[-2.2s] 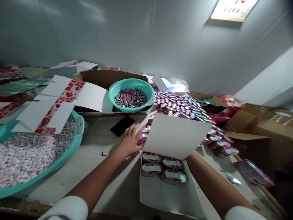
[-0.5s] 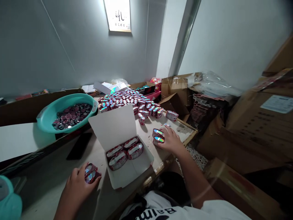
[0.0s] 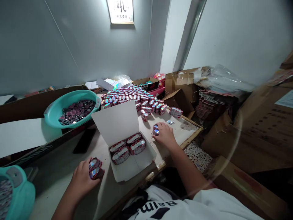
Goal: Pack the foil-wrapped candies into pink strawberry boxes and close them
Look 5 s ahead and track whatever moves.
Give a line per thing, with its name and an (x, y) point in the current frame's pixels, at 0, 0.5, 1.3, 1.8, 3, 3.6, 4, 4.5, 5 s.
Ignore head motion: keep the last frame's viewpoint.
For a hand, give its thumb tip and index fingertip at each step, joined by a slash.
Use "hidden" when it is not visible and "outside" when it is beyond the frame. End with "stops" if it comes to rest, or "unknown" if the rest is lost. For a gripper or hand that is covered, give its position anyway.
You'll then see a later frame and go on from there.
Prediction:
pink strawberry box: (130, 155) (130, 155) (130, 155) (130, 155) (135, 164) (135, 158) (138, 167) (140, 163) (136, 162)
pair of foil-wrapped candies: (96, 169) (95, 168) (128, 161) (132, 159) hidden hidden hidden hidden hidden
pair of foil-wrapped candies: (157, 130) (156, 132) (145, 152) (143, 152) hidden hidden hidden hidden hidden
left hand: (97, 175)/(92, 158) (100, 173)/(93, 160) (131, 171)/(130, 146) (134, 171)/(131, 152) (120, 150)/(116, 145) (113, 151)/(113, 143) (108, 151)/(111, 151) (131, 155)/(130, 145) (131, 193)/(130, 161)
right hand: (154, 135)/(156, 125) (156, 139)/(156, 127) (148, 163)/(136, 142) (146, 163)/(136, 145) (139, 142)/(139, 138) (140, 137)/(136, 139) (141, 141)/(134, 138) (145, 155)/(138, 143) (156, 167)/(148, 148)

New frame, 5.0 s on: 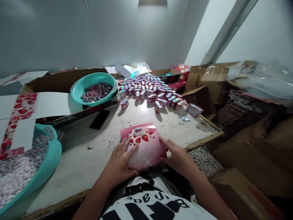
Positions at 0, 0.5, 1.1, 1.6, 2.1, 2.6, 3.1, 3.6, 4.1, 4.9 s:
pink strawberry box: (144, 147) (143, 140) (141, 141) (140, 141) (139, 140) (138, 140) (139, 140) stops
left hand: (134, 170)/(138, 144) (129, 153)/(132, 146) (130, 155)/(132, 149) (129, 155)/(125, 144) (128, 161)/(121, 141) (128, 162)/(118, 141) (129, 157)/(127, 147) (126, 160)/(128, 152) (129, 160)/(133, 154) (133, 157)/(139, 152)
right hand: (162, 156)/(157, 137) (161, 144)/(159, 134) (163, 148)/(160, 137) (158, 150)/(157, 139) (143, 149)/(137, 145) (142, 149)/(137, 146) (142, 151)/(139, 148) (142, 152)/(138, 149) (147, 155)/(142, 151) (162, 152)/(158, 148)

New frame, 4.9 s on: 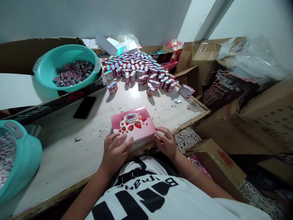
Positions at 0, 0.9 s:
left hand: (127, 144)/(132, 139) (116, 139)/(111, 128)
right hand: (156, 136)/(152, 133) (148, 129)/(143, 123)

